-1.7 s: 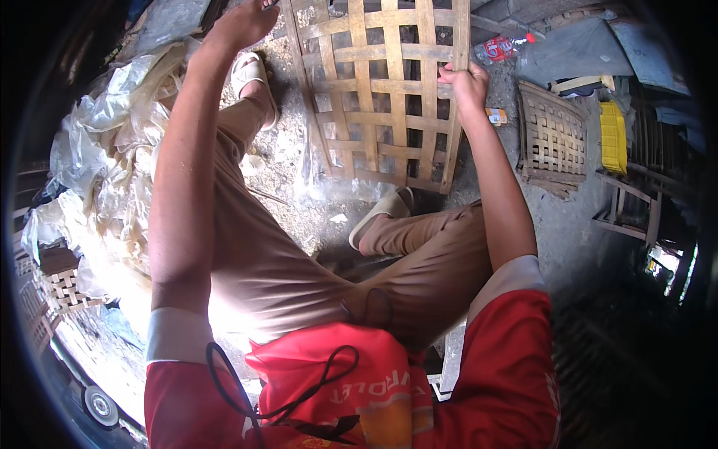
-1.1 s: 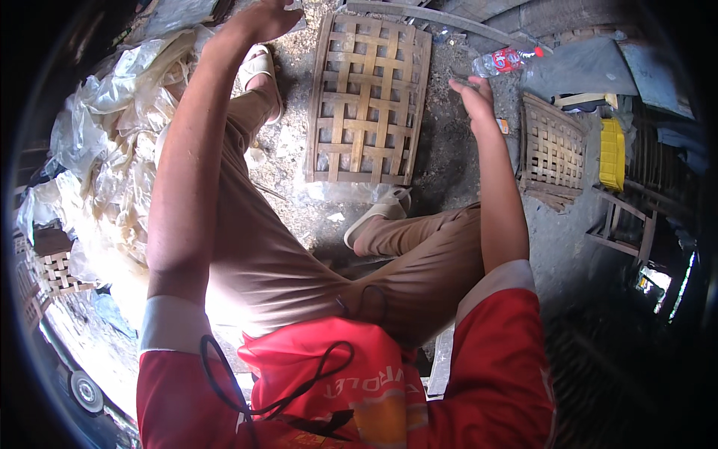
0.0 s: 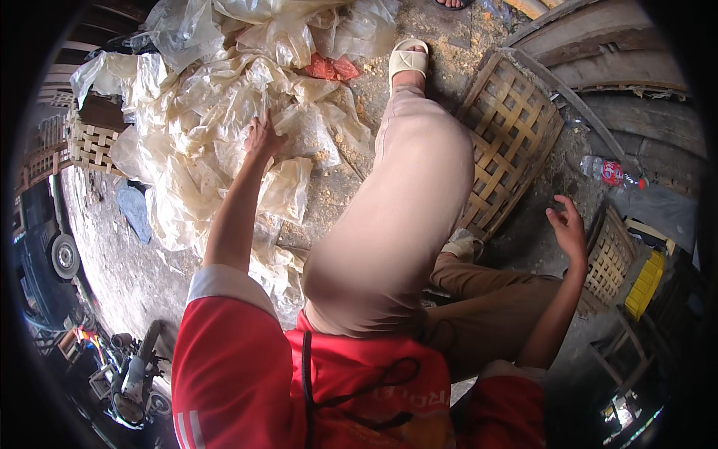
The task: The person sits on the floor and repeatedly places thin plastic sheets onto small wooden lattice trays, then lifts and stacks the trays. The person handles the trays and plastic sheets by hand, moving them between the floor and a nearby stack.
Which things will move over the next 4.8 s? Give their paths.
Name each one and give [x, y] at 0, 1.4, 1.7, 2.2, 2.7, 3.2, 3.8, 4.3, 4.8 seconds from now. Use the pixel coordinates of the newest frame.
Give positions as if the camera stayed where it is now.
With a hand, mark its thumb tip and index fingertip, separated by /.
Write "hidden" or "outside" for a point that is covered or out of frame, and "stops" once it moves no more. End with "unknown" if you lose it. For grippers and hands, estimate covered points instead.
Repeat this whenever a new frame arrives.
thin translucent plastic sheet: hidden [281, 90] [164, 101] [186, 261] [186, 266] [179, 272] [171, 289] [152, 331] [194, 336]
left hand: [286, 137]/[269, 109] [264, 88]/[266, 82] [105, 147]/[99, 129] [132, 265]/[131, 262] [127, 287]/[128, 281] [150, 284]/[143, 276] [150, 286]/[139, 276] [120, 314]/[115, 312] [159, 334]/[160, 331]
right hand: [548, 211]/[554, 198] [546, 212]/[551, 198] [544, 199]/[548, 185] [545, 187]/[548, 174] [540, 183]/[544, 171] [540, 182]/[544, 170] [538, 181]/[540, 169] [540, 184]/[543, 173] [544, 188]/[547, 178]

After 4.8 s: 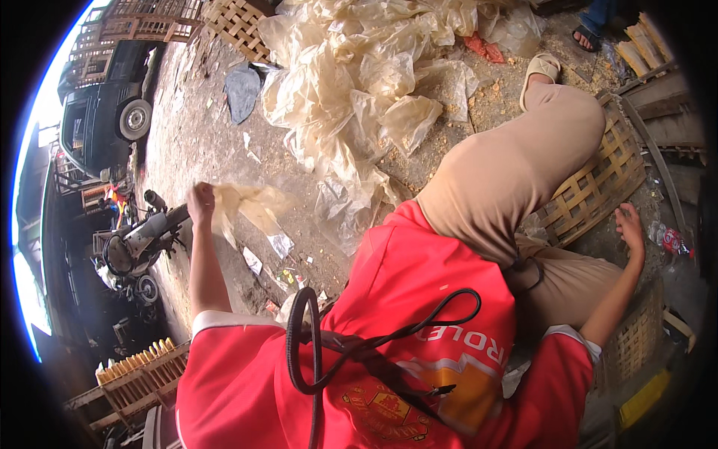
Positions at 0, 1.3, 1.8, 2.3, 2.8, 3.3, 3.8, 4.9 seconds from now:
thin translucent plastic sheet: [247, 207] [253, 193] [242, 190] [246, 122] [304, 84] [369, 127] [362, 118] [336, 76]
left hand: [214, 183]/[215, 183] [211, 169]/[207, 160] [217, 174]/[213, 152] [210, 98]/[213, 82] [257, 56]/[259, 44] [370, 103]/[355, 60] [348, 86]/[354, 80] [250, 47]/[255, 45]
right hand: [619, 211]/[622, 207] [621, 213]/[624, 208] [623, 209]/[625, 205] [634, 191]/[643, 182] [397, 68]/[396, 20] [378, 76]/[371, 72] [384, 89]/[382, 77] [442, 91]/[436, 90]

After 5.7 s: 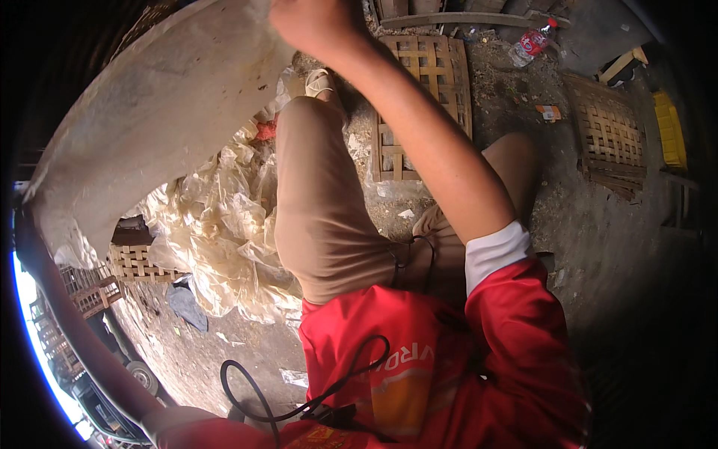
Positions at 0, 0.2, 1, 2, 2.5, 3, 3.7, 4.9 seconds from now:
thin translucent plastic sheet: [163, 107] [260, 22] [429, 98] [422, 97] [428, 89] stops
woven bamboo lattice tray: [607, 129] [607, 129] [607, 129] [607, 129] [607, 129] [607, 129] [605, 132] [562, 225]
right hand: outside [439, 6]/[441, 3] [463, 160]/[470, 163] [458, 92]/[467, 73] [469, 91]/[459, 69] [527, 93]/[546, 85] [614, 151]/[612, 150] [561, 306]/[569, 299]

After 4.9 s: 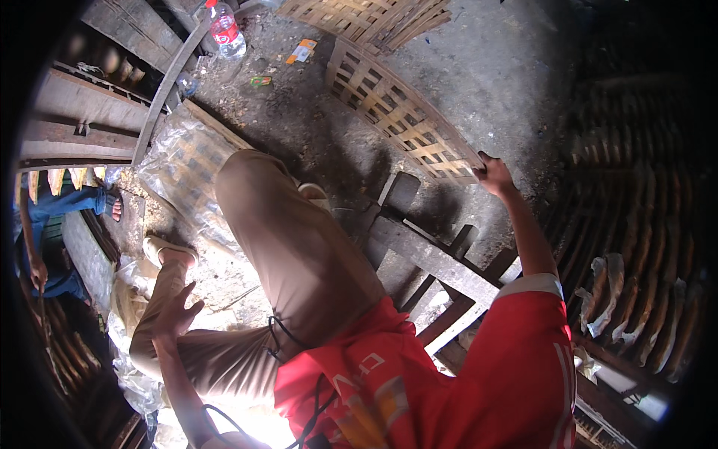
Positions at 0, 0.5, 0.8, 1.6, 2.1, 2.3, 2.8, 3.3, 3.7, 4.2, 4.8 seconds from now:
woven bamboo lattice tray: [402, 118] [384, 118] [409, 108] [427, 122] [429, 122] [431, 119] [425, 112] [426, 108] [428, 123] [412, 110] [424, 126]
right hand: [480, 171]/[480, 157] [422, 141]/[431, 130] [449, 117]/[458, 111] [468, 123]/[471, 115] [462, 125]/[466, 114] [463, 123]/[467, 113] [461, 118]/[465, 105] [466, 108]/[466, 95] [458, 118]/[459, 104] [448, 114]/[450, 99] [459, 129]/[461, 113]

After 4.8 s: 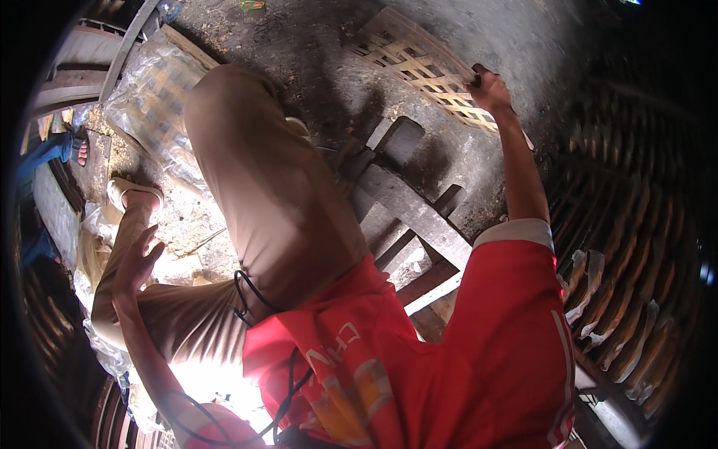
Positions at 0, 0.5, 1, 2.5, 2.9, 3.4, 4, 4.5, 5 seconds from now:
woven bamboo lattice tray: [430, 73] [425, 57] [442, 66] [425, 77] [433, 65] [435, 65] [430, 57] [437, 51] [438, 46]
right hand: [466, 84]/[471, 68] [468, 74]/[476, 58] [472, 76]/[480, 59] [455, 78]/[463, 65] [476, 74]/[486, 59] [472, 75]/[480, 65] [466, 67]/[491, 79] [472, 66]/[491, 73] [469, 57]/[488, 62]

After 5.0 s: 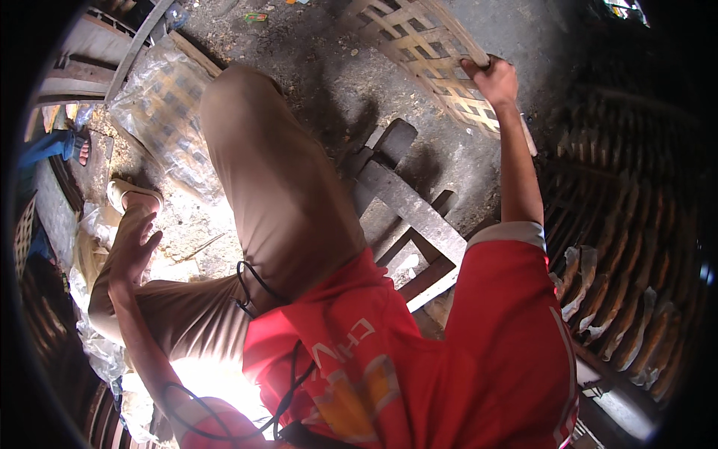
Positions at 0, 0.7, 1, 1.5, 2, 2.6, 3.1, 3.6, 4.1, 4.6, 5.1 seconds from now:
woven bamboo lattice tray: [432, 58] [418, 56] [387, 38] [308, 57] [184, 121] [123, 166] [124, 147] [141, 142] [149, 137] [141, 133] [141, 121]
left hand: [159, 234]/[154, 212] [161, 234]/[155, 214] [160, 233]/[155, 213] [160, 234]/[154, 212] [69, 205]/[92, 183] [84, 241]/[86, 225] [126, 229]/[110, 219] [154, 205]/[143, 194] [160, 199]/[152, 193] [153, 205]/[145, 192] [142, 221]/[136, 206]
right hand: [459, 67]/[477, 72] [444, 67]/[460, 72] [424, 56]/[438, 57] [388, 92]/[382, 79] [259, 111]/[252, 101] [199, 103]/[178, 81] [189, 96]/[185, 59] [184, 88]/[191, 51] [183, 91]/[191, 53] [187, 86]/[196, 48] [221, 32]/[225, 18]

